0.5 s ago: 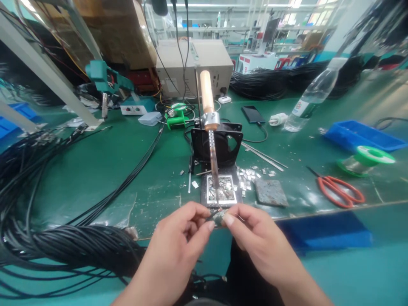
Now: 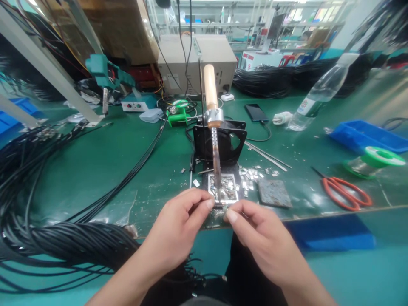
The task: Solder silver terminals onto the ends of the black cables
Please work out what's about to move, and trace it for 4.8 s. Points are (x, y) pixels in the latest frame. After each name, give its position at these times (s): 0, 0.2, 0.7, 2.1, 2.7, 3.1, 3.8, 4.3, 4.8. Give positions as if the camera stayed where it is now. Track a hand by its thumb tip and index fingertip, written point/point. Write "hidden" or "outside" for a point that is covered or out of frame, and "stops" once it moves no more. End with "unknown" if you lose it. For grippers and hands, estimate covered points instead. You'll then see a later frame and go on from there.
left hand: (212, 199)/(214, 211) (211, 196)/(214, 208) (209, 195)/(214, 205) (209, 195)/(213, 206) (210, 207)/(207, 226) (205, 204)/(207, 221) stops
right hand: (226, 210)/(232, 229) (227, 207)/(232, 226) (226, 206)/(227, 223) (226, 207)/(227, 223) (230, 202)/(231, 218) (225, 197)/(224, 213) (225, 194)/(226, 213) stops

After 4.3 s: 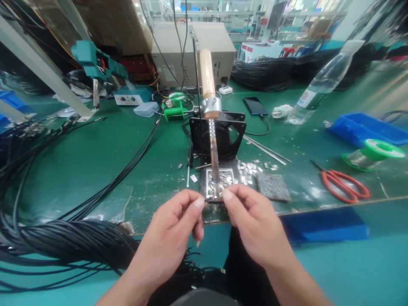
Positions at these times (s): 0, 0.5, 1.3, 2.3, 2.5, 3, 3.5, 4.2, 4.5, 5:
right hand: (224, 188)/(225, 208) (224, 188)/(225, 208) (224, 191)/(227, 211) (244, 206)/(232, 192) (243, 205)/(239, 205) (240, 208)/(234, 201) (227, 211)/(227, 212) (230, 209)/(229, 213) stops

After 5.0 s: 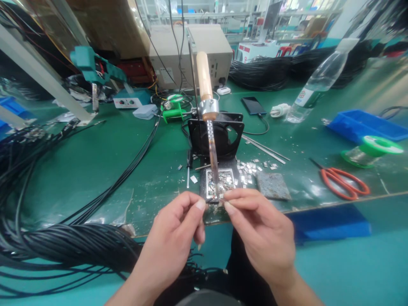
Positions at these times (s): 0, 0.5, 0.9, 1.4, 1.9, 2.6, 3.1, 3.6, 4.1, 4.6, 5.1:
left hand: (202, 199)/(204, 221) (203, 199)/(205, 222) (204, 199)/(206, 220) (205, 199)/(206, 220) (204, 200)/(206, 221) (205, 198)/(206, 219) (205, 198)/(206, 219) (208, 202)/(208, 206) (207, 204)/(208, 213) (201, 200)/(204, 210) (202, 199)/(205, 209)
right hand: (229, 207)/(228, 211) (229, 207)/(228, 209) (229, 207)/(228, 209) (232, 200)/(232, 204) (225, 195)/(227, 202) (226, 195)/(228, 199) (227, 194)/(229, 199) (228, 195)/(228, 201) (230, 193)/(231, 197) (226, 192)/(228, 198) (226, 191)/(228, 197)

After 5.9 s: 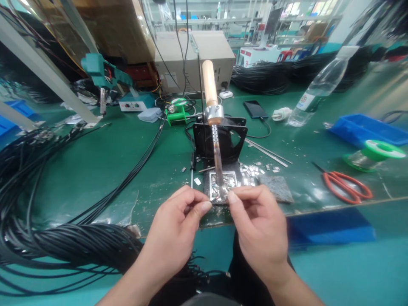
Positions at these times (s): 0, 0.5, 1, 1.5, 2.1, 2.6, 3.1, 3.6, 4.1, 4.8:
gray square sponge pad: (277, 189) (277, 189) (277, 189) (277, 189) (276, 188) (242, 211) (239, 229) (278, 186) (286, 191) (286, 191)
short black cable with silver terminal: (219, 204) (219, 204) (219, 205) (220, 206) (208, 206) (199, 213) (186, 211) (203, 209) (216, 205) (218, 202)
left hand: (208, 199)/(210, 212) (208, 200)/(210, 212) (208, 201)/(209, 213) (208, 203)/(211, 214) (201, 205)/(204, 215) (193, 215)/(194, 224) (181, 214)/(181, 222) (198, 211)/(199, 222) (207, 207)/(208, 217) (212, 199)/(214, 213)
right hand: (232, 195)/(234, 199) (232, 195)/(234, 200) (232, 195)/(233, 200) (230, 197)/(231, 201) (274, 189)/(286, 185) (246, 214)/(246, 216) (245, 231)/(244, 236) (280, 192)/(291, 187) (227, 203)/(224, 219) (223, 205)/(224, 219)

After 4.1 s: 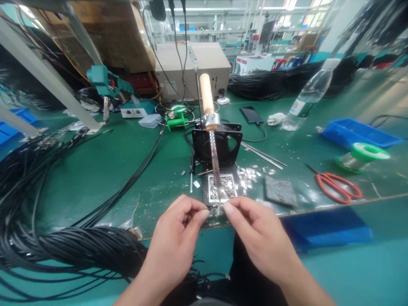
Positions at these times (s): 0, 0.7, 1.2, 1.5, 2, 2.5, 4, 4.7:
left hand: (205, 208)/(207, 218) (210, 201)/(212, 214) stops

